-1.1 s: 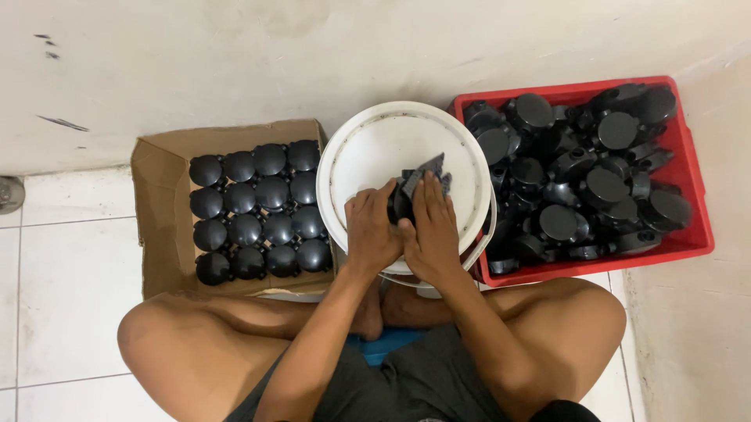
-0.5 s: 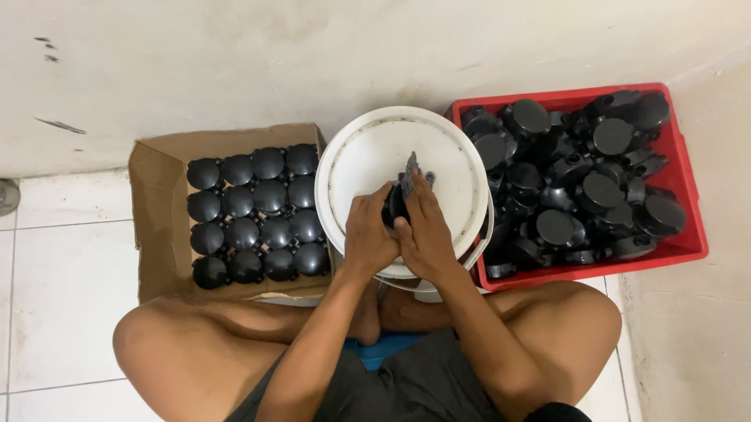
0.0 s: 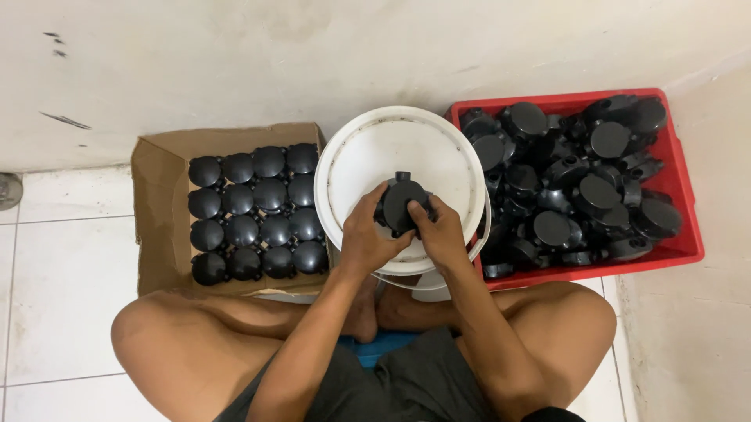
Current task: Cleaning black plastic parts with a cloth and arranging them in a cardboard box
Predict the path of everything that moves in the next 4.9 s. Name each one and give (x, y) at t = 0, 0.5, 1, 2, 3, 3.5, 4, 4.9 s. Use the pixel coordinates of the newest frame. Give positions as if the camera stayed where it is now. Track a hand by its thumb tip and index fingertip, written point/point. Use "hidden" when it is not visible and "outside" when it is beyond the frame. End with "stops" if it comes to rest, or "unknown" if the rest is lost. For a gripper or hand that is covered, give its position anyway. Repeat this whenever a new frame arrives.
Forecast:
round black plastic part: (402, 203) (402, 200) (412, 194) (274, 229) stops
blue patterned cloth: (429, 210) (435, 209) (441, 227) (436, 214) stops
left hand: (411, 231)/(384, 183) (406, 224)/(383, 176) (398, 231)/(392, 199) (260, 239)/(253, 231) (266, 241)/(258, 238) (262, 244)/(255, 238) (259, 245)/(252, 238) (370, 213)/(346, 163)
right hand: (409, 197)/(408, 203) (423, 215)/(438, 189) (401, 218)/(423, 193) (267, 246)/(278, 225) (263, 255)/(269, 238) (265, 252)/(269, 236) (278, 250)/(282, 234) (372, 195)/(377, 158)

